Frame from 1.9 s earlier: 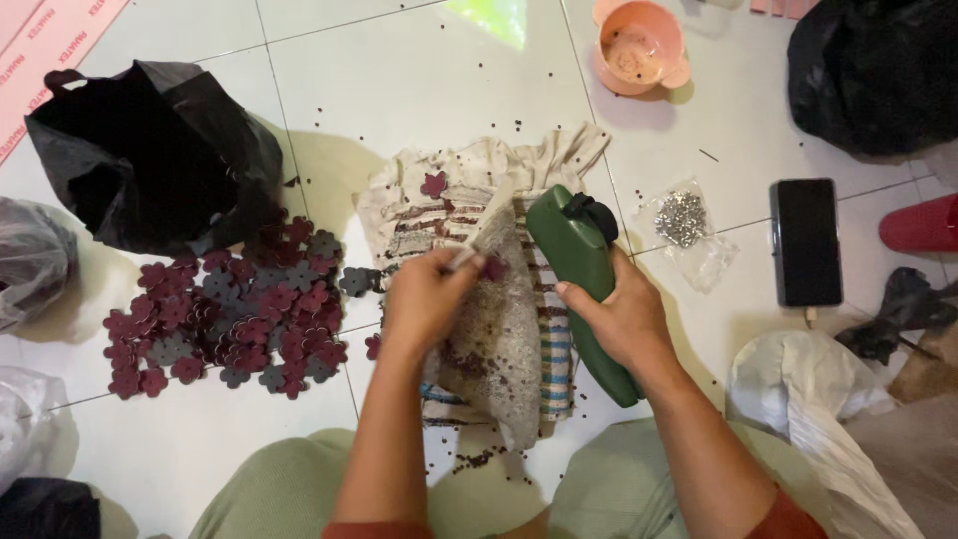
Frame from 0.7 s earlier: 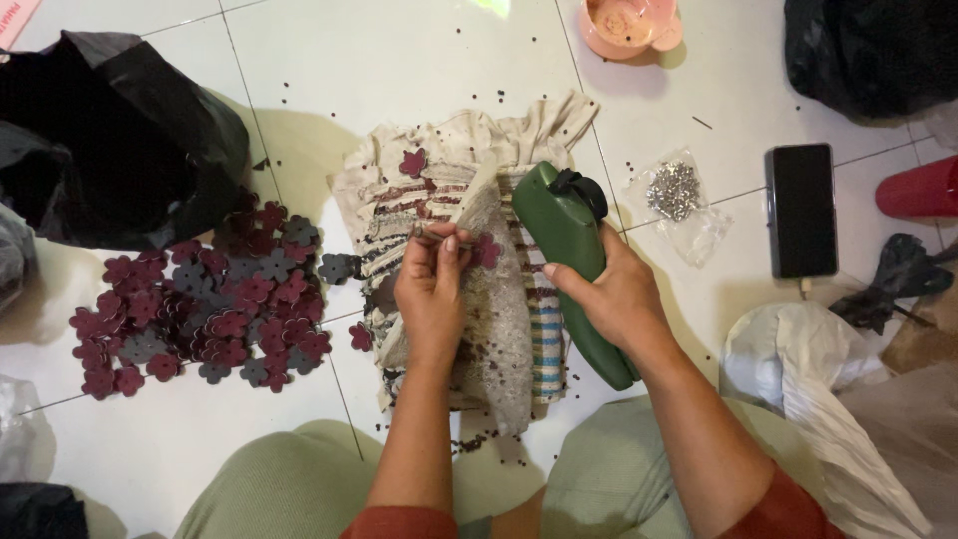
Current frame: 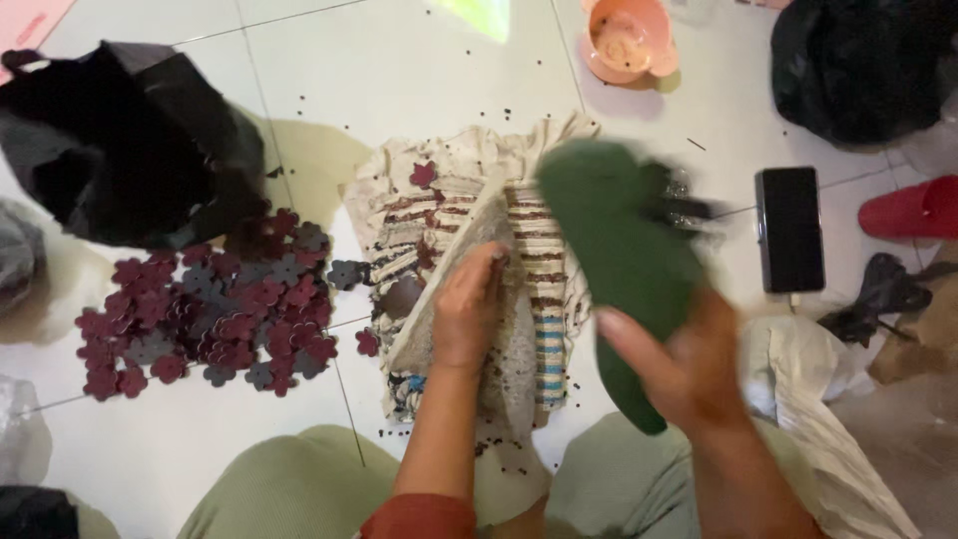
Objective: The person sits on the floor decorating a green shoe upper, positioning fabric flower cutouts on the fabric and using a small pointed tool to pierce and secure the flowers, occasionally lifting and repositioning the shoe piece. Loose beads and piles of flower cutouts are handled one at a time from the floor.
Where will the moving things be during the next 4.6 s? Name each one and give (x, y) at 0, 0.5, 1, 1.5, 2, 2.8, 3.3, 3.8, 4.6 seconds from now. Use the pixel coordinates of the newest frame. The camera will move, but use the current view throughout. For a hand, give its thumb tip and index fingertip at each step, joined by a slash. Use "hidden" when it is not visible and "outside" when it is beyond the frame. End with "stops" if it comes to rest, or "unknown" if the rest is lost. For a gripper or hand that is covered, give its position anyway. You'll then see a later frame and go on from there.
green plastic shoe last: (626, 269) (545, 300) (536, 300) (542, 294) (555, 299) (589, 284) (583, 279) stops
thin metal hole punch: (497, 255) hidden hidden hidden (490, 241) (480, 256) (427, 176) (445, 217) (458, 254)
maroon flower cutout: (424, 174) (424, 174) (424, 174) (424, 174) (424, 174) (424, 174) (431, 171) (457, 208) (501, 270)
left hand: (498, 264)/(496, 247) (500, 278)/(499, 247) (497, 278)/(501, 250) (495, 276)/(498, 247) (493, 258)/(487, 233) (479, 262)/(472, 250) (430, 189)/(420, 168) (445, 225)/(443, 208) (464, 256)/(461, 240)
right hand: (613, 326)/(642, 263) (537, 330)/(570, 249) (533, 323)/(565, 239) (534, 323)/(574, 244) (543, 335)/(577, 255) (571, 293)/(611, 231) (565, 284)/(605, 223) stops

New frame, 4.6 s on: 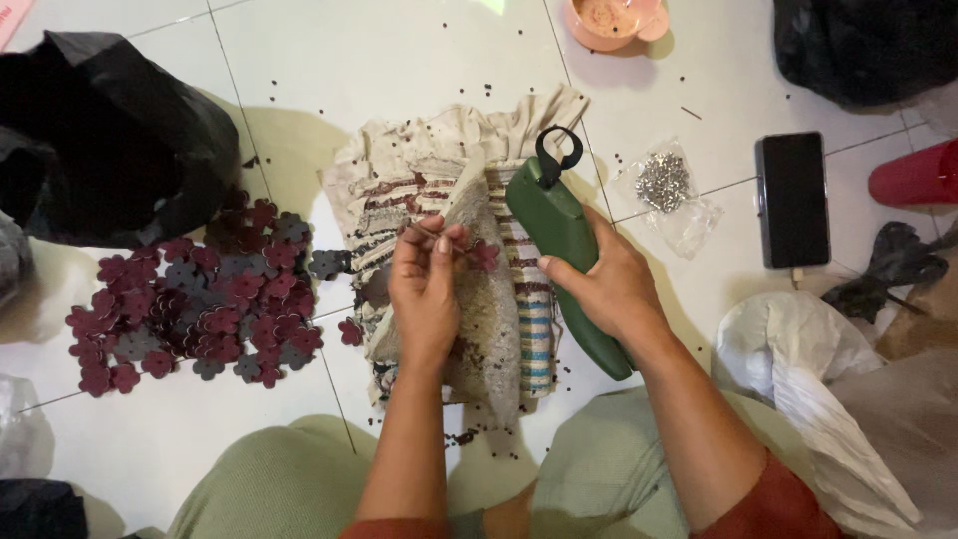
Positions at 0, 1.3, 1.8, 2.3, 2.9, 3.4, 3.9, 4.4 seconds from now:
green plastic shoe last: (564, 258) (778, 230) (563, 264) (549, 279) (567, 287) (554, 310) (588, 273) (589, 262)
thin metal hole punch: (437, 240) (485, 242) hidden hidden (478, 243) (401, 254) (472, 253) (222, 352)
maroon flower cutout: (484, 256) (484, 256) (484, 256) (484, 256) (484, 256) (484, 256) (478, 255) (240, 336)
left hand: (444, 242)/(441, 225) (489, 257)/(486, 241) (499, 263)/(493, 236) (502, 263)/(498, 237) (486, 251)/(483, 238) (428, 250)/(431, 240) (473, 254)/(460, 247) (238, 339)/(250, 324)
right hand: (547, 266)/(583, 205) (615, 358)/(659, 257) (567, 323)/(596, 255) (549, 333)/(577, 254) (536, 317)/(589, 241) (535, 330)/(577, 265) (564, 280)/(594, 239) (566, 275)/(607, 241)

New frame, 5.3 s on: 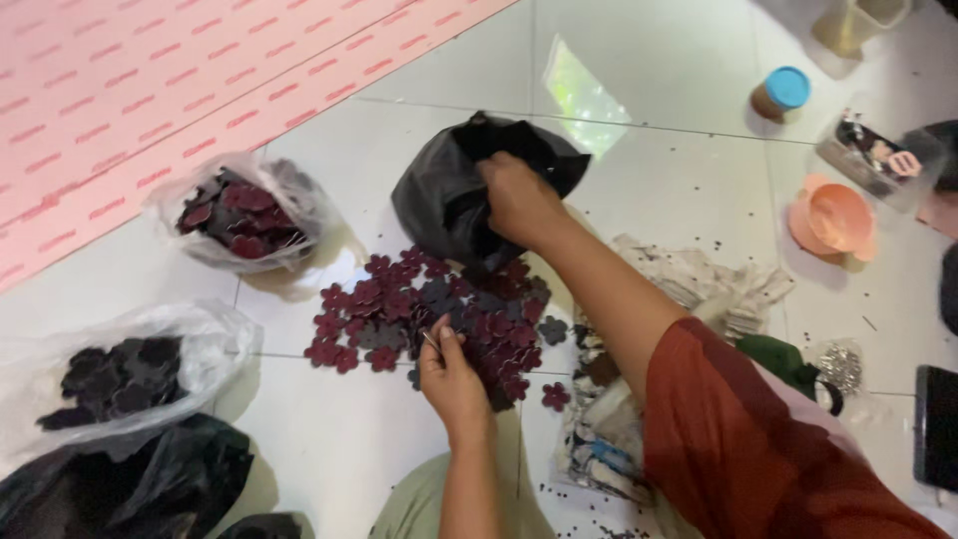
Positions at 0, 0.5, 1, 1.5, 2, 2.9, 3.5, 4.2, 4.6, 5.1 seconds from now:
green plastic shoe last: (778, 367) (778, 367) (778, 367) (778, 367) (778, 367) (778, 367) (778, 367) (778, 367) (798, 397) (753, 410)
thin metal hole punch: (434, 344) (497, 336) (486, 336) (484, 338) (487, 340) (483, 340) (483, 338) (480, 351) (560, 347) (655, 352)
handful of maroon and grey flower cutouts: hidden hidden hidden (667, 282) (625, 316) stops
maroon flower cutout: hidden hidden hidden hidden hidden hidden (666, 302) (696, 371) stops
left hand: (446, 326)/(451, 314) (509, 319)/(520, 313) (497, 319)/(501, 312) (504, 331)/(507, 325) (506, 336)/(505, 327) (501, 337)/(502, 330) (501, 335)/(502, 329) (487, 333)/(492, 319) (573, 343)/(567, 319) (667, 356)/(648, 325)
right hand: (491, 196)/(474, 169) (448, 195)/(452, 164) (470, 197)/(468, 173) (662, 305)/(661, 290) (650, 336)/(643, 304) (666, 309)/(654, 288) (675, 319)/(663, 309) (708, 358)/(697, 341) (804, 396)/(831, 371) (755, 433)/(790, 408)

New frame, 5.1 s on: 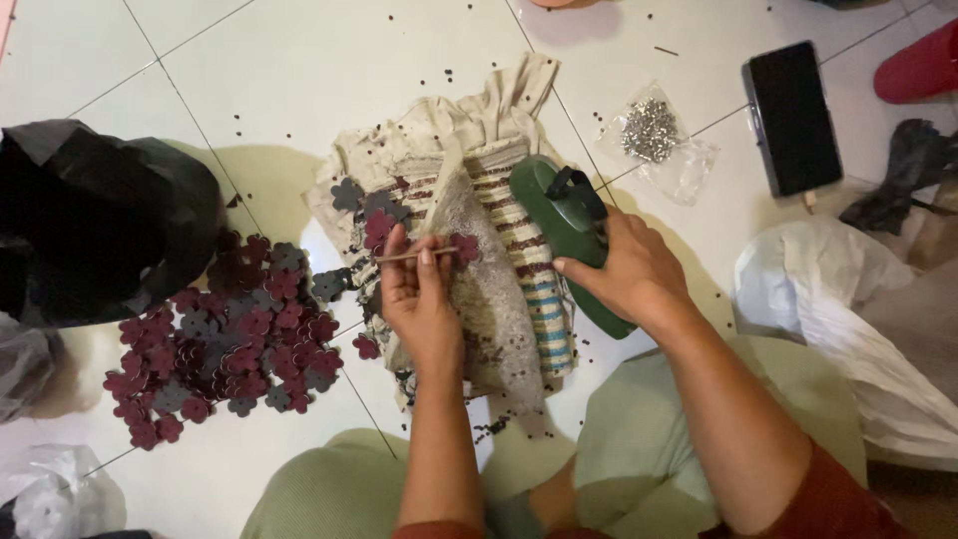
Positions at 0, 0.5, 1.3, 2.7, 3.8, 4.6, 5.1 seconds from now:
green plastic shoe last: (569, 237) (569, 239) (575, 232) (829, 221) (551, 275) (582, 229) (573, 231)
thin metal hole punch: (416, 255) (426, 254) (451, 244) hidden (442, 243) (457, 255) (294, 300)
maroon flower cutout: (464, 249) (464, 249) (464, 249) hidden hidden (465, 255) (311, 274)
left hand: (424, 254)/(399, 229) (439, 255)/(429, 232) (464, 253)/(450, 223) (470, 260)/(462, 223) (451, 249)/(441, 223) (455, 264)/(443, 243) (333, 278)/(316, 276)
right hand: (561, 270)/(599, 214) (561, 266)/(601, 207) (567, 279)/(608, 189) (580, 375)/(608, 247) (524, 331)/(559, 241) (560, 268)/(581, 216) (553, 267)/(579, 218)

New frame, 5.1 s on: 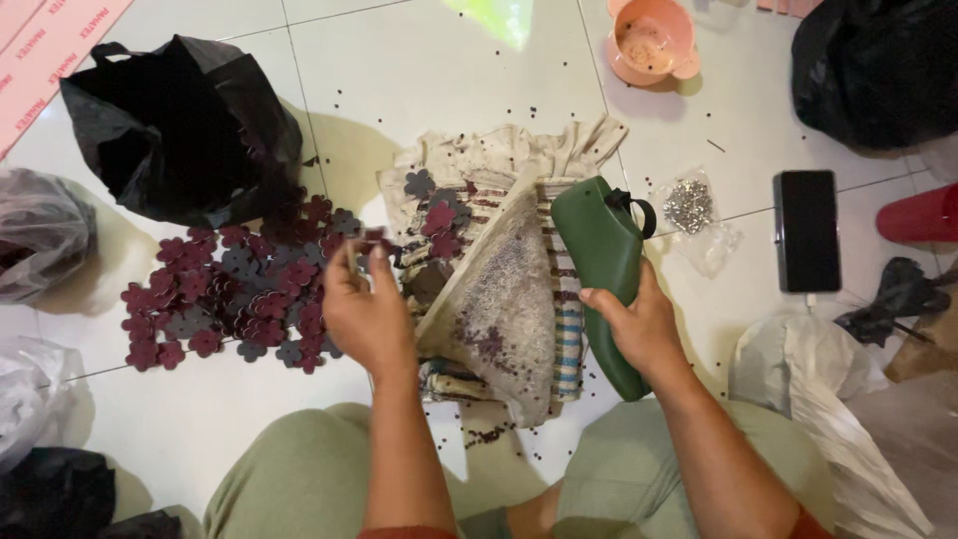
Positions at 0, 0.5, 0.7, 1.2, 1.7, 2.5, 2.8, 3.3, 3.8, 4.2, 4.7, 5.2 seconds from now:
green plastic shoe last: (603, 273) (594, 275) (590, 276) (591, 276) (592, 275) (596, 278) (847, 253) (572, 265) (559, 284) (532, 277) (554, 300) (601, 275)
thin metal hole punch: (352, 258) (414, 242) (462, 249) (454, 234) (473, 242) (503, 239) hidden hidden hidden hidden (500, 237) (507, 260)
maroon flower cutout: hidden (438, 217) (497, 254) (507, 253) (507, 253) hidden hidden hidden hidden hidden hidden (508, 252)
left hand: (394, 248)/(376, 244) (435, 242)/(420, 242) (481, 251)/(469, 253) (463, 239)/(468, 227) (484, 245)/(479, 235) (506, 247)/(505, 234) (511, 256)/(508, 238) (515, 263)/(513, 239) (514, 270)/(516, 245) (513, 269)/(515, 244) (496, 248)/(493, 231) (505, 270)/(497, 241)
right hand: (589, 294)/(618, 260) (581, 295)/(612, 258) (579, 295)/(610, 256) (577, 298)/(611, 256) (577, 299)/(610, 254) (580, 301)/(619, 245) (691, 370)/(739, 261) (562, 309)/(608, 221) (565, 338)/(600, 250) (544, 331)/(578, 241) (555, 358)/(597, 275) (585, 304)/(612, 263)

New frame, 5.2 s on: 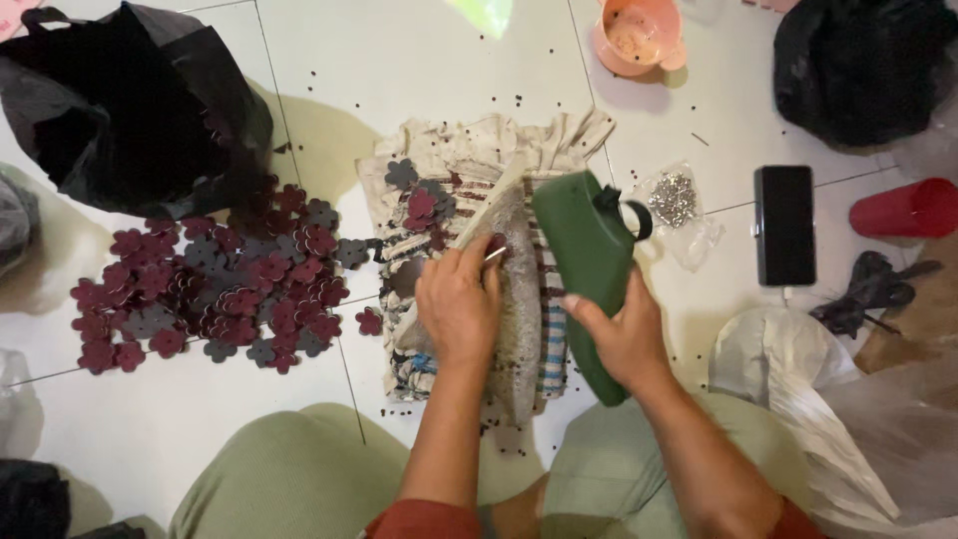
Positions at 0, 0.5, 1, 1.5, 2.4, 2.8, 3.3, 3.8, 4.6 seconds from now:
green plastic shoe last: (588, 269) (596, 255) (591, 258) (586, 254) (554, 268) (569, 267) (586, 254) stops
thin metal hole punch: (493, 255) (416, 264) (415, 214) (430, 229) (474, 245) (487, 255) (495, 229) (492, 295) (459, 243)
maroon flower cutout: (494, 246) (450, 241) hidden hidden hidden hidden hidden hidden hidden
maroon flower cutout: hidden hidden (415, 217) (440, 224) (488, 237) (496, 234) (506, 230) (497, 256) (497, 256)
grey flower cutout: hidden hidden hidden hidden hidden (507, 239) (513, 326) stops
left hand: (491, 264)/(483, 235) (429, 252)/(425, 248) (427, 222)/(410, 208) (447, 216)/(440, 214) (481, 244)/(470, 241) (498, 265)/(484, 238) (497, 237)/(497, 224) (487, 297)/(489, 281) (463, 242)/(461, 233)
right hand: (572, 299)/(600, 258) (579, 272)/(606, 241) (571, 274)/(601, 241) (568, 271)/(602, 237) (555, 323)/(590, 240) (561, 299)/(611, 235) (570, 283)/(621, 222) (567, 286)/(614, 225) (570, 286)/(612, 226)

